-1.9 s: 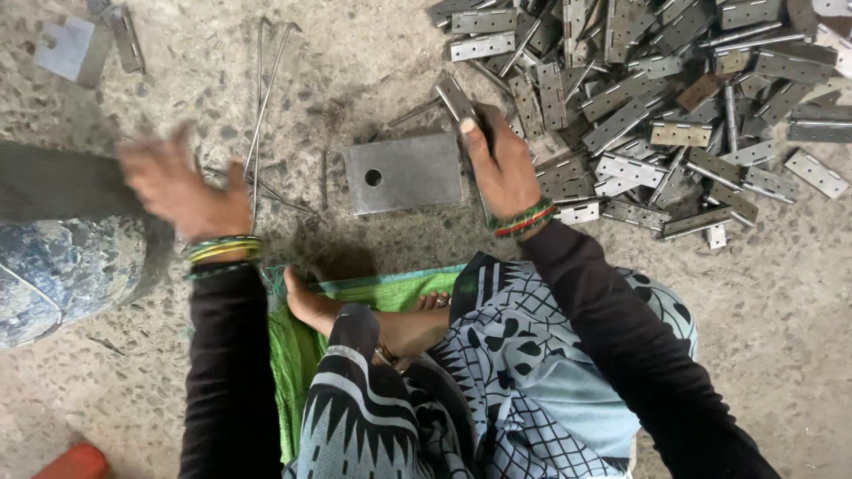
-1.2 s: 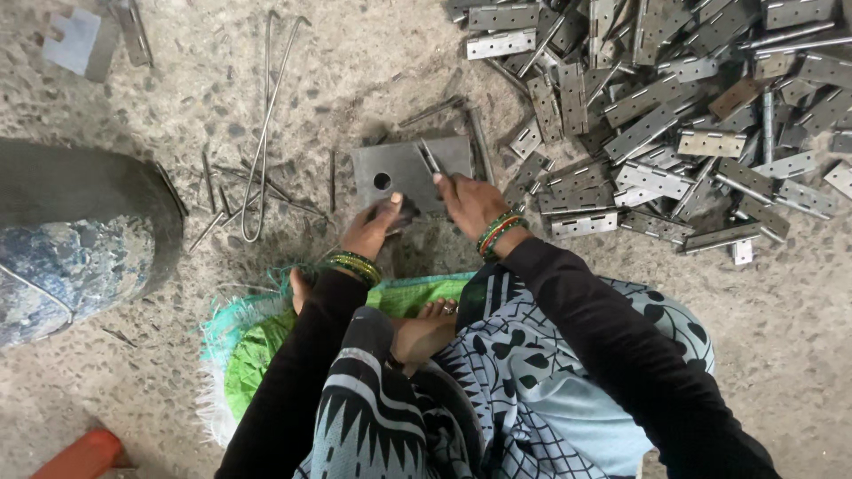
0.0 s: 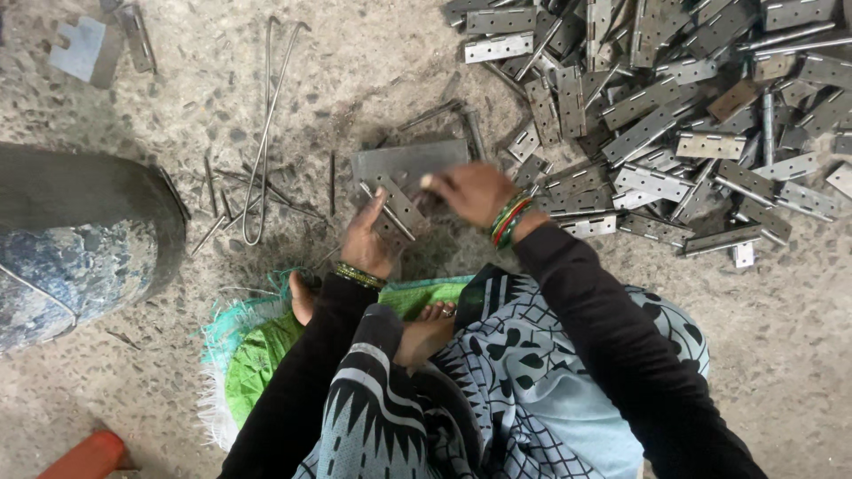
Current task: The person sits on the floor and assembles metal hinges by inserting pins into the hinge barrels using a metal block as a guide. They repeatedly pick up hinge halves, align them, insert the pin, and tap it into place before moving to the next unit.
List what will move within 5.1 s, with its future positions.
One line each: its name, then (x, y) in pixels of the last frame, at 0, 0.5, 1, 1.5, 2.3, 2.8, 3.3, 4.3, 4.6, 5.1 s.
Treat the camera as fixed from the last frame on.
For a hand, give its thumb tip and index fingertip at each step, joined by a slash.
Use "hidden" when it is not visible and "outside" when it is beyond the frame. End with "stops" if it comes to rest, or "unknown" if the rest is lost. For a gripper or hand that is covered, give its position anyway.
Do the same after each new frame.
steel hinge, built up into a stack: (393, 209) (389, 247) (382, 237) (387, 244) (390, 244) (384, 240) (389, 245) (363, 244) (384, 240) (377, 250)
steel hinge: (542, 112) (551, 82) (407, 152) (395, 223) hidden hidden hidden hidden hidden hidden
steel hinge: (571, 102) (571, 102) (571, 102) (571, 102) (560, 114) (476, 74) (418, 145) (343, 235) hidden hidden
steel hinge: (523, 142) (523, 142) (523, 142) (523, 142) (523, 142) (523, 142) (523, 142) (523, 142) (541, 122) (514, 133)
left hand: (376, 193)/(396, 183) (384, 225)/(398, 224) (378, 228)/(393, 220) (385, 232)/(382, 222) (374, 231)/(382, 225) (368, 227)/(384, 223) (371, 229)/(387, 227) (349, 231)/(368, 219) (362, 233)/(370, 230) (380, 233)/(386, 231)
right hand: (441, 171)/(459, 179) (547, 91)/(574, 78) (439, 173)/(437, 173) (413, 232)/(420, 217) (549, 126)/(580, 95) (503, 127)/(502, 102) (449, 167)/(455, 165) (395, 240)/(394, 222) (517, 133)/(559, 109) (532, 120)/(530, 123)

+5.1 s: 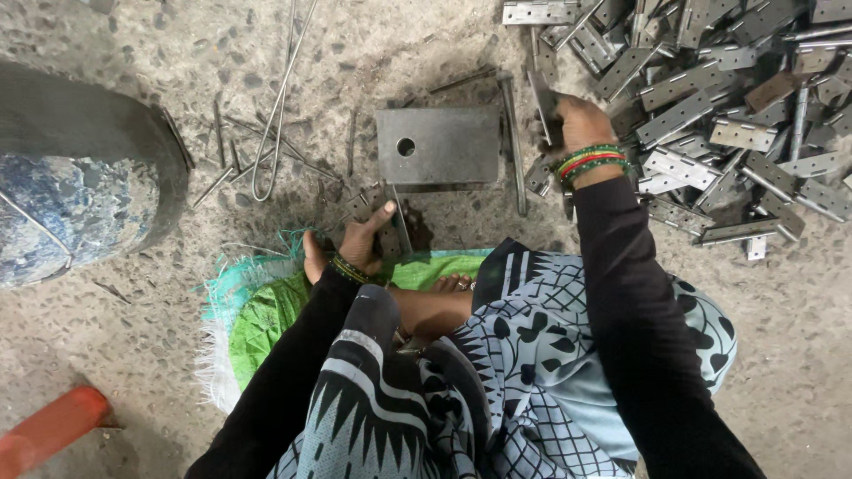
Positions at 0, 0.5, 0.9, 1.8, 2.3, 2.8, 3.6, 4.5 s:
steel hinge, built up into a stack: (386, 224) (399, 214) (390, 213) (382, 198) (386, 219) (389, 220) stops
steel hinge: (543, 106) (458, 123) (437, 131) (392, 188) hidden hidden hidden hidden
steel hinge: (674, 118) (674, 118) (674, 118) (674, 118) (694, 104) (550, 52) (396, 82) (462, 152)
left hand: (391, 207)/(396, 205) (384, 201)/(395, 200) (387, 201)/(397, 198) (372, 198)/(383, 193) (387, 197)/(390, 192) (389, 200)/(392, 196) (394, 210)/(399, 204) (397, 212)/(405, 207)
right hand: (558, 96)/(553, 100) (481, 132)/(475, 135) (451, 159)/(464, 167) (408, 228)/(410, 200) (655, 119)/(727, 99) (556, 111)/(558, 84) (435, 96)/(437, 72) (483, 170)/(483, 130)

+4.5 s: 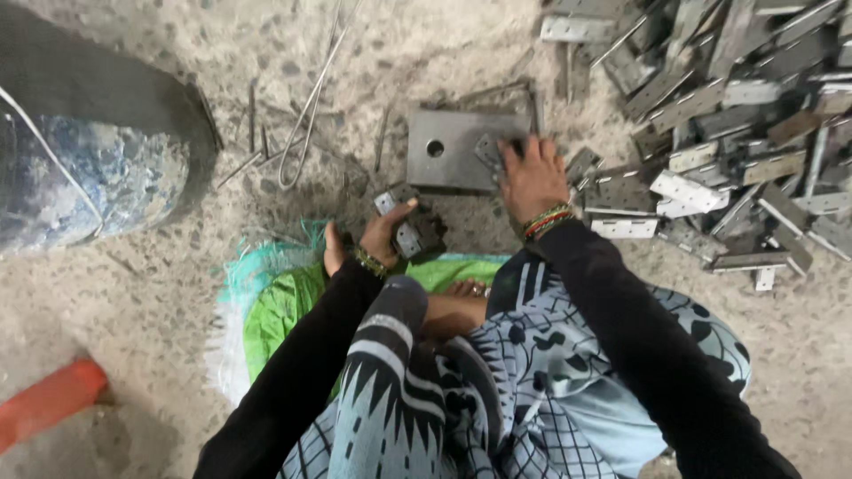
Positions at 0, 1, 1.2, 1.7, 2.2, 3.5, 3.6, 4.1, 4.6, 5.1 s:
steel hinge, built up into a stack: (405, 222) (403, 224) (410, 220) (391, 208) (403, 190) (401, 219) (402, 220) (403, 222) (404, 209) (417, 195)
steel hinge: (494, 154) (485, 117) (464, 156) (436, 184) hidden hidden hidden hidden hidden hidden
shiny steel hinge: (688, 190) (688, 190) (688, 190) (688, 190) (688, 190) (520, 118) (550, 83) (485, 142) (427, 189) hidden
left hand: (412, 211)/(420, 207) (409, 205)/(414, 202) (408, 199)/(411, 194) (407, 195)/(402, 181) (397, 188)/(413, 182) (401, 204)/(401, 197) (402, 206)/(404, 200) (403, 206)/(405, 201) (418, 200)/(412, 188) (416, 196)/(419, 186)
right hand: (501, 177)/(505, 139) (494, 149)/(506, 148) (463, 176)/(483, 182) (447, 184)/(452, 191) (434, 238)/(432, 192) (534, 140)/(514, 161) (536, 142)/(530, 143) (483, 165)/(493, 185) (447, 209)/(454, 202) (427, 239)/(442, 193)

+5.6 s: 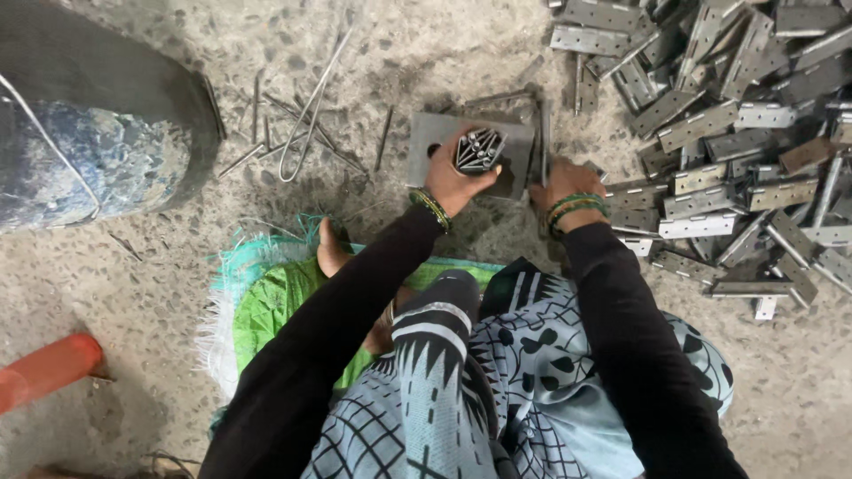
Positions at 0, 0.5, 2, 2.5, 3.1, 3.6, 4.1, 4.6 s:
steel hinge, built up into a stack: (478, 150) (483, 156) (453, 137) hidden hidden hidden hidden hidden
thick metal rod: (543, 144) (511, 123) (578, 118) (548, 148) stops
steel hinge, built up into a stack: hidden hidden hidden (600, 163) (604, 155) (513, 126) (450, 159) (437, 180)
steel hinge: hidden hidden hidden hidden hidden (621, 210) (621, 210) (574, 193)
left hand: (496, 171)/(482, 129) (497, 176)/(491, 137) (468, 157)/(455, 133) (130, 108)/(101, 86) (287, 10)/outside (452, 170)/(448, 153) (438, 154)/(455, 166) (419, 162)/(451, 158)
right hand: (530, 184)/(557, 171) (543, 184)/(542, 179) (559, 159)/(562, 180) (598, 186)/(603, 167) (616, 157)/(617, 142) (528, 128)/(518, 149) (474, 173)/(478, 181) (555, 187)/(565, 185)

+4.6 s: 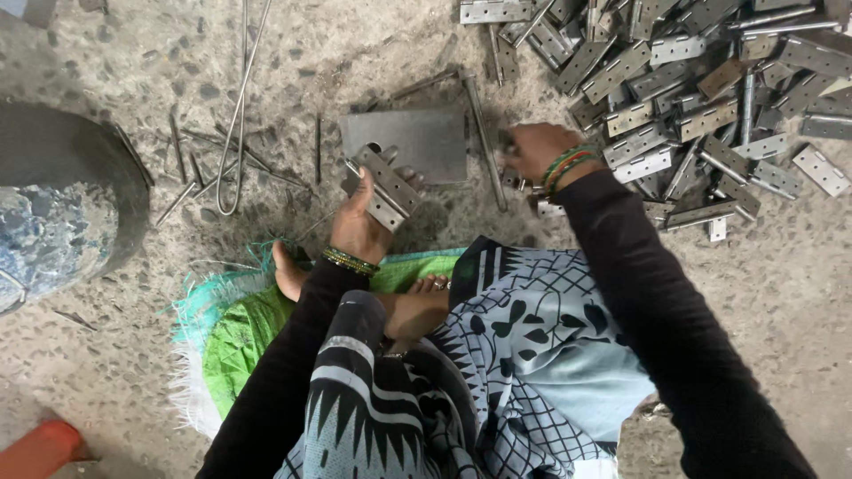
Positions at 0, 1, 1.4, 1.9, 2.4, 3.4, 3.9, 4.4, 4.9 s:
steel hinge, built up into a stack: (383, 188) (379, 201) (374, 200) (369, 199) (370, 205) (357, 195) (357, 207) (353, 199) (362, 196)
steel hinge: (522, 170) (433, 147) (396, 188) (383, 181) (387, 175) (368, 179) (380, 174) hidden hidden
shiny steel hinge: (575, 212) (575, 212) (575, 212) (575, 212) (575, 212) (575, 212) (575, 212) (575, 212) (552, 191)
left hand: (360, 175)/(393, 162) (377, 194)/(390, 189) (395, 189)/(393, 189) (391, 191)/(383, 183) (381, 187)/(381, 190) (378, 182)/(376, 183) (375, 192)/(366, 180) (358, 198)/(363, 182) (371, 193)/(377, 194)
right hand: (505, 167)/(515, 162) (457, 176)/(452, 137) (426, 206)/(427, 173) (413, 204)/(416, 194) (410, 181)/(420, 191) (404, 195)/(420, 191) (416, 169)/(413, 164) (455, 227)/(448, 193) (572, 191)/(572, 170)

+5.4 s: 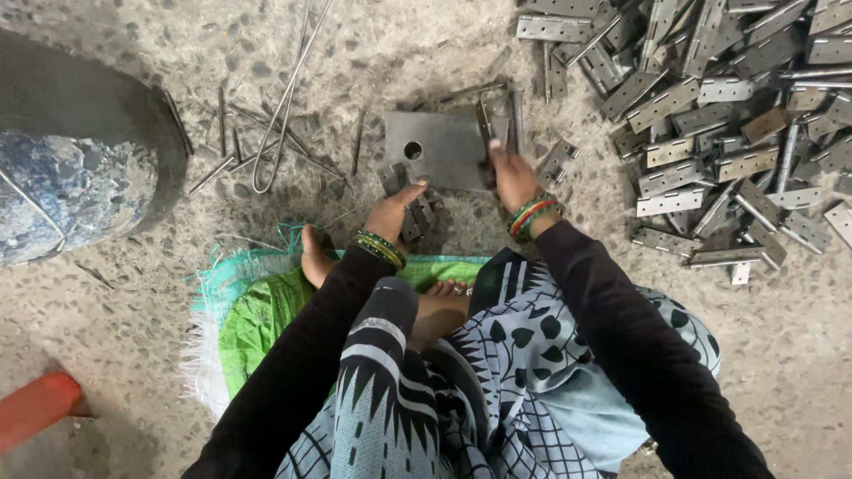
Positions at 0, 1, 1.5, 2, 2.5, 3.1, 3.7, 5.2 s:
steel hinge, built up into a stack: (407, 201) (387, 187) (400, 196) (404, 183) (405, 188) (380, 185) (376, 184) (393, 189)
steel hinge: hidden hidden (639, 108) (534, 84) (490, 91) (405, 165) (400, 174) hidden
left hand: (419, 195)/(427, 185) (408, 179)/(406, 185) (416, 189)/(412, 191) (411, 176)/(413, 171) (415, 183)/(415, 183) (410, 180)/(402, 176) (396, 185)/(387, 179) (410, 186)/(401, 188)
right hand: (496, 131)/(500, 135) (480, 209)/(482, 182) (617, 107)/(671, 82) (530, 99)/(535, 71) (504, 123)/(500, 130) (432, 183)/(443, 177) (415, 204)/(438, 187) (672, 115)/(723, 104)

